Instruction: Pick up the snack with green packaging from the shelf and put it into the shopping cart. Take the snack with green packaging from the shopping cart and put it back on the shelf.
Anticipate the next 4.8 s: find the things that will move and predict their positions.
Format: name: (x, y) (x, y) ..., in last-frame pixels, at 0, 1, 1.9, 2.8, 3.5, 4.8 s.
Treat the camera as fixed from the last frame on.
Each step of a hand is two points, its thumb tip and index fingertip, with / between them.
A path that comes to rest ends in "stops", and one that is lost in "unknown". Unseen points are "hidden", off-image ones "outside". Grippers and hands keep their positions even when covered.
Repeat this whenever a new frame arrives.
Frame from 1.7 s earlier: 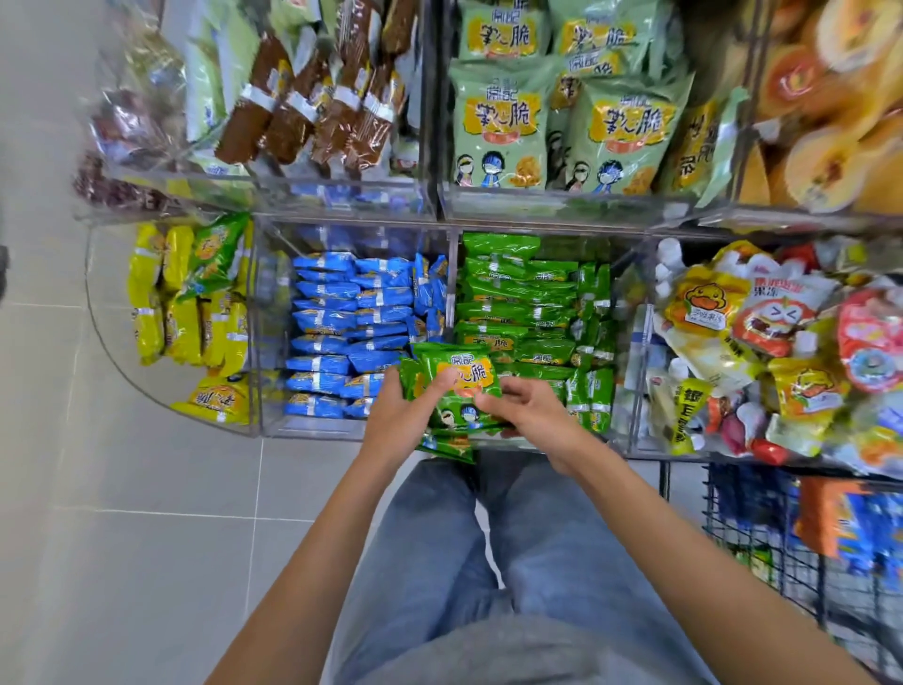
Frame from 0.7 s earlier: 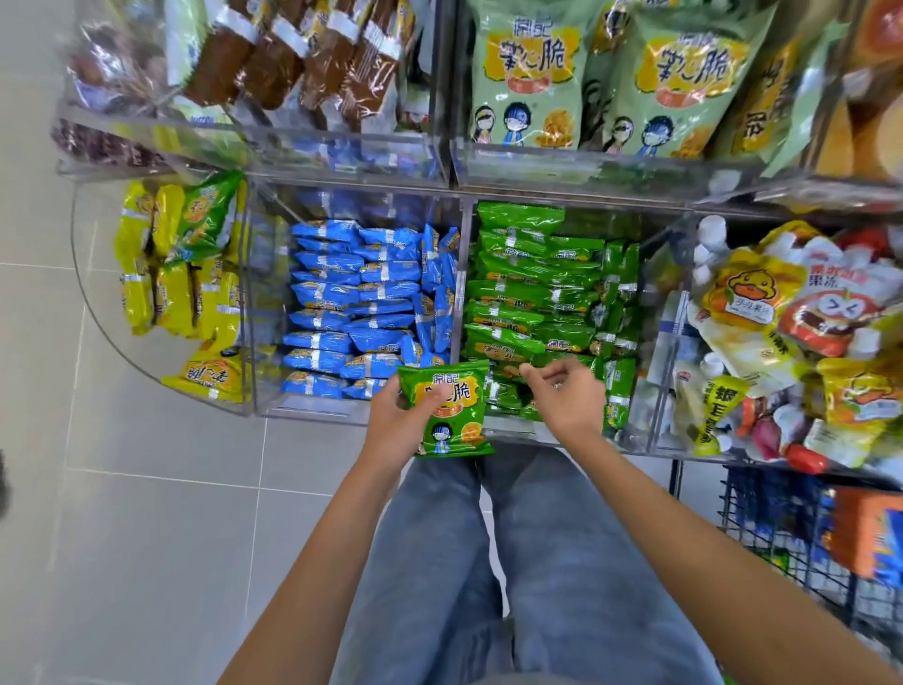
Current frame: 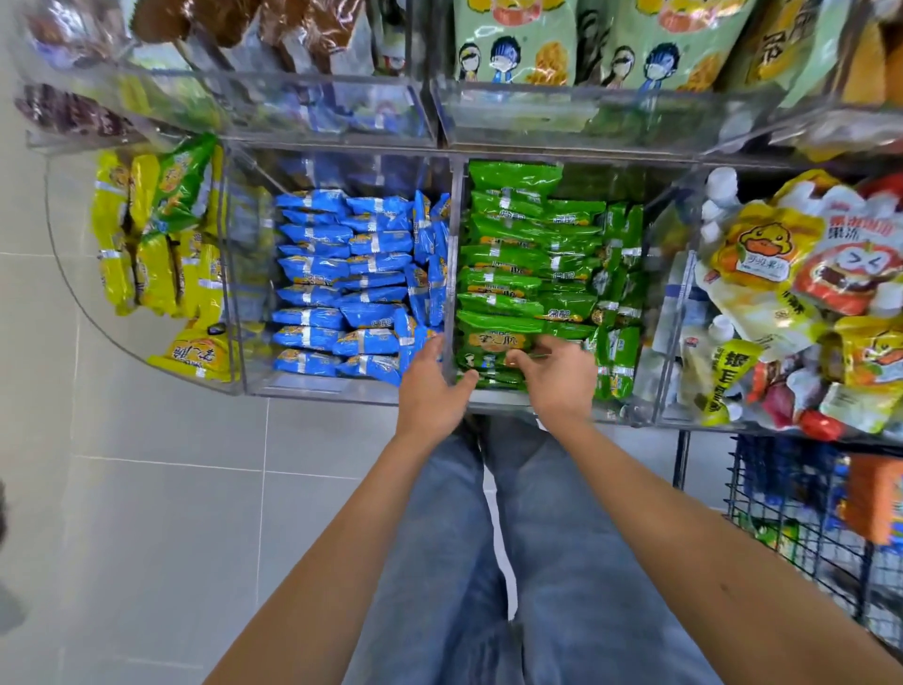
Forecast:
green snack packet: (494, 347) (490, 368) hidden hidden hidden hidden
stack of green snack packets: hidden hidden outside (785, 551) outside outside
left hand: (473, 370)/(445, 336) (373, 473)/(372, 449) (804, 656)/(816, 641) (901, 608)/(875, 573) outside outside/(894, 604)
right hand: (509, 347)/(529, 348) (533, 448)/(547, 415) outside (757, 541)/(795, 554) outside (897, 616)/(895, 642)

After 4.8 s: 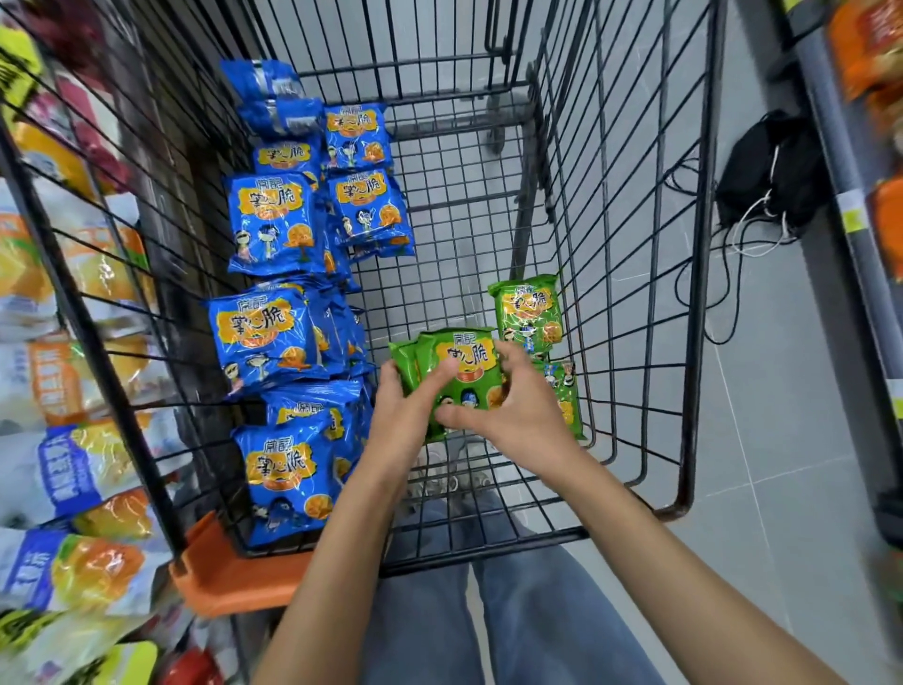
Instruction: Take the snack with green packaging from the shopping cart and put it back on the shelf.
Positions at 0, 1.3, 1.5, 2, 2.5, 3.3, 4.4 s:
stack of green snack packets: (451, 376) (432, 385) (450, 380) (447, 386) (439, 385) (447, 363) (431, 389)
green snack packet: (528, 314) (499, 368) (476, 370) (456, 382) (447, 381) hidden hidden
green snack packet: (559, 395) (559, 395) (559, 395) (518, 395) (527, 368) (457, 352) (433, 384)
left hand: (449, 358)/(434, 354) (441, 354)/(415, 356) (462, 344)/(421, 347) (465, 374)/(399, 364) (454, 370)/(393, 361) (457, 335)/(446, 343) (436, 380)/(419, 380)
right hand: (432, 408)/(479, 338) (509, 344)/(504, 343) (493, 344)/(476, 336) (521, 406)/(528, 349) (526, 355)/(537, 332) (460, 359)/(472, 323) (496, 373)/(540, 346)

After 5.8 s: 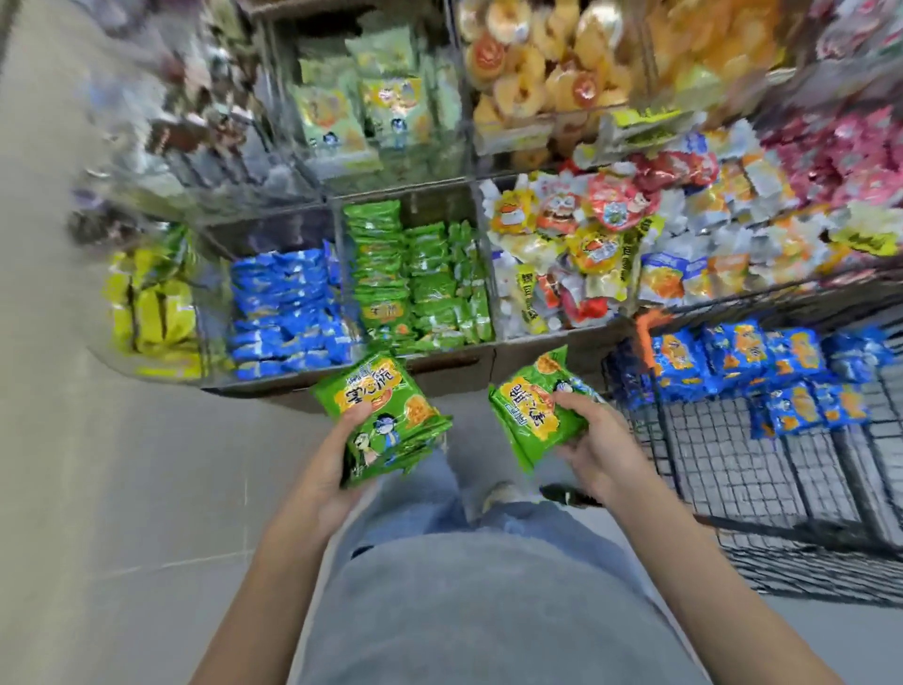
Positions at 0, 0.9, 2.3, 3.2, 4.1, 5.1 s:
stack of green snack packets: (381, 414) (289, 324) (309, 344) (338, 333) (301, 348) (302, 350)
green snack packet: (384, 410) (255, 286) (279, 304) (308, 294) (364, 307) (359, 307)
green snack packet: (540, 407) (387, 316) (389, 329) hidden (388, 341) (384, 343)
left hand: (376, 408)/(395, 397) (280, 314)/(301, 318) (300, 336)/(318, 340) (297, 298)/(344, 337) (303, 338)/(313, 342) (306, 340)/(311, 341)
right hand: (545, 398)/(549, 392) (390, 323)/(392, 314) (378, 332)/(413, 321) (348, 335)/(348, 320) (400, 344)/(403, 311) (403, 353)/(388, 313)

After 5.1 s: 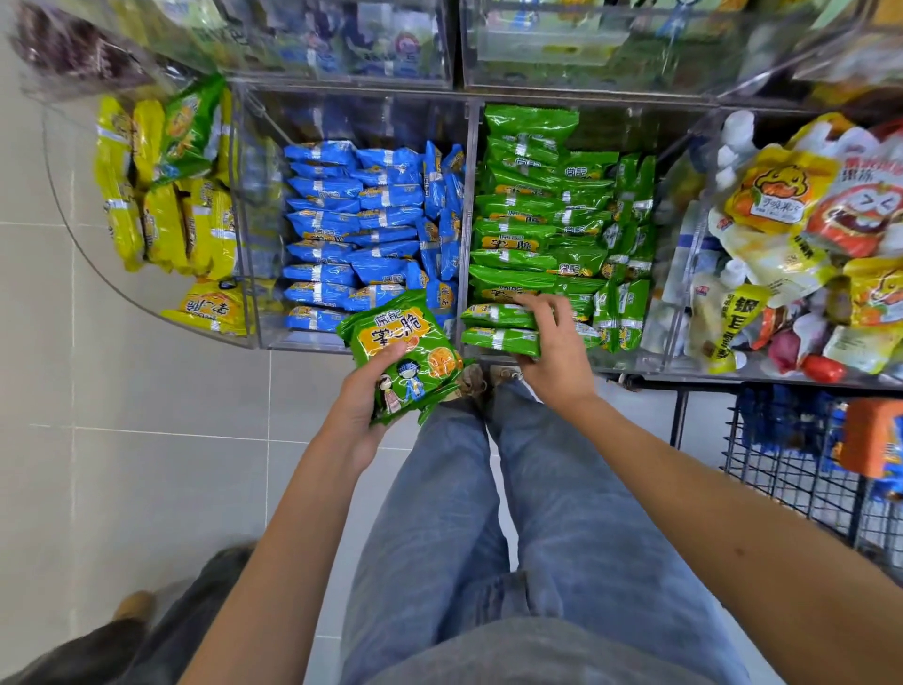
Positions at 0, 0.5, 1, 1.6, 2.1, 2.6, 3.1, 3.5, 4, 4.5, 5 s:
stack of green snack packets: (402, 356) (405, 360) (430, 337) (468, 302) (446, 277) (454, 213) (482, 221) (495, 234) (488, 257) (494, 251) (543, 251)
green snack packet: (502, 316) (510, 294) (510, 294) hidden hidden hidden hidden hidden hidden hidden hidden
green snack packet: (502, 340) (505, 330) (512, 307) hidden hidden hidden hidden hidden hidden hidden hidden
green snack packet: (404, 353) (406, 357) (434, 335) (479, 296) (517, 267) (634, 148) (610, 145) stops
green snack packet: hidden hidden hidden hidden hidden (459, 205) (488, 213) (502, 224) (559, 227) (599, 182) (603, 185)
left hand: (411, 344)/(414, 340) (417, 348)/(421, 344) (445, 329)/(442, 321) (495, 290)/(456, 268) (484, 240)/(420, 245) (469, 161)/(419, 185) (493, 173)/(438, 199) (502, 191)/(478, 207) (499, 199)/(475, 215) (493, 199)/(446, 214) (553, 204)/(521, 203)
right hand: (522, 357)/(515, 297) (494, 332)/(541, 302) (519, 324)/(559, 293) (488, 316)/(499, 283) (521, 290)/(536, 264) (617, 180)/(649, 159) (610, 166)/(622, 156) (612, 182)/(638, 188) (578, 241)/(581, 215) (611, 194)/(624, 193) (585, 214)/(591, 196)

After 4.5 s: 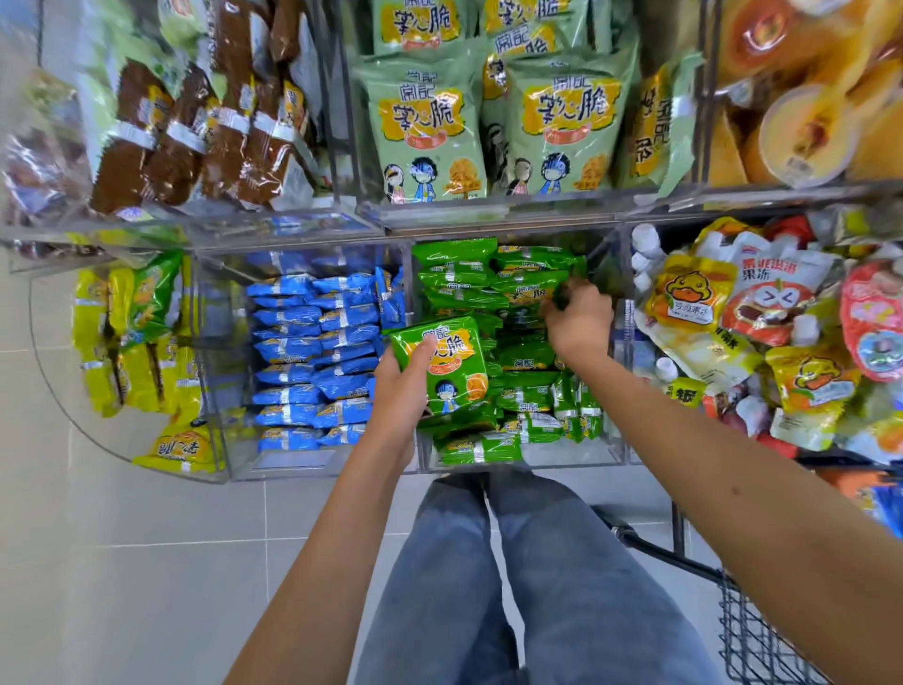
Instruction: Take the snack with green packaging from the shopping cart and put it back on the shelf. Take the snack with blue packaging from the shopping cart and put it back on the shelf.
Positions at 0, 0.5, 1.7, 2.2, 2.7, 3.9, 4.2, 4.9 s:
stack of green snack packets: (442, 367) (484, 368) (541, 333) stops
stack of blue snack packets: hidden hidden hidden (877, 527) (877, 527) outside outside outside
blue snack packet: hidden hidden hidden hidden hidden hidden (859, 513) outside
left hand: (427, 331)/(394, 338) (480, 334)/(458, 326) (479, 441)/(467, 407) (434, 520)/(432, 497) (751, 620)/(755, 596) outside outside outside
right hand: (546, 298)/(559, 294) (511, 339)/(516, 319) (561, 379)/(590, 342) (595, 585)/(610, 554) outside outside (871, 502)/(856, 522) outside

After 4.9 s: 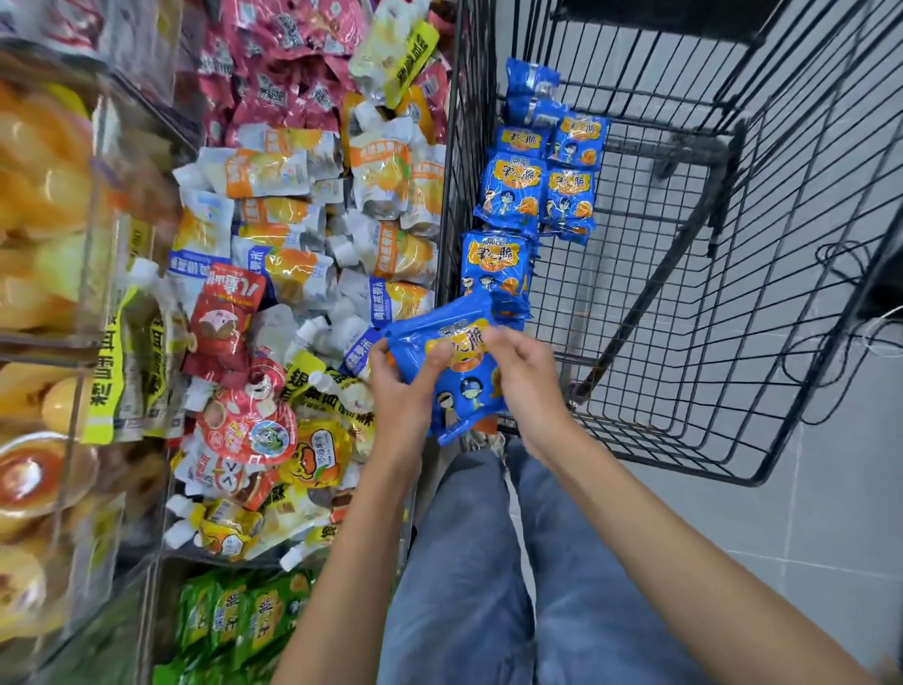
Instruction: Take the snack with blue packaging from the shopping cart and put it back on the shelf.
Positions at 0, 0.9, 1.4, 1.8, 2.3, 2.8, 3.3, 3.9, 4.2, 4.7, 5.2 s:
stack of blue snack packets: (446, 367) (416, 374) (443, 378) (436, 391) (441, 390) (436, 403) (409, 388) (398, 392) (373, 424) (254, 684) outside
blue snack packet: (454, 364) (419, 372) hidden hidden hidden hidden hidden hidden hidden hidden hidden
blue snack packet: hidden (549, 341) (452, 372) (442, 385) (451, 385) hidden hidden hidden hidden hidden hidden
blue snack packet: hidden hidden hidden (493, 334) (550, 348) (444, 398) (407, 384) (396, 389) (369, 420) (241, 674) outside
blue snack packet: hidden hidden hidden hidden hidden hidden (485, 353) (498, 347) (513, 354) (544, 404) outside
left hand: (445, 338)/(413, 329) (427, 358)/(385, 343) (460, 368)/(423, 351) (447, 378)/(412, 362) (461, 383)/(415, 361) (439, 403)/(444, 363) (381, 409)/(399, 365) (370, 409)/(400, 374) (334, 464)/(386, 417) outside/(289, 604) outside
right hand: (484, 328)/(466, 345) (563, 331)/(584, 311) (506, 319)/(493, 313) (480, 345)/(498, 349) (551, 324)/(546, 315) (443, 354)/(427, 349) (502, 305)/(486, 319) (480, 346)/(511, 351) (505, 355)/(531, 347) (529, 395)/(566, 357) outside

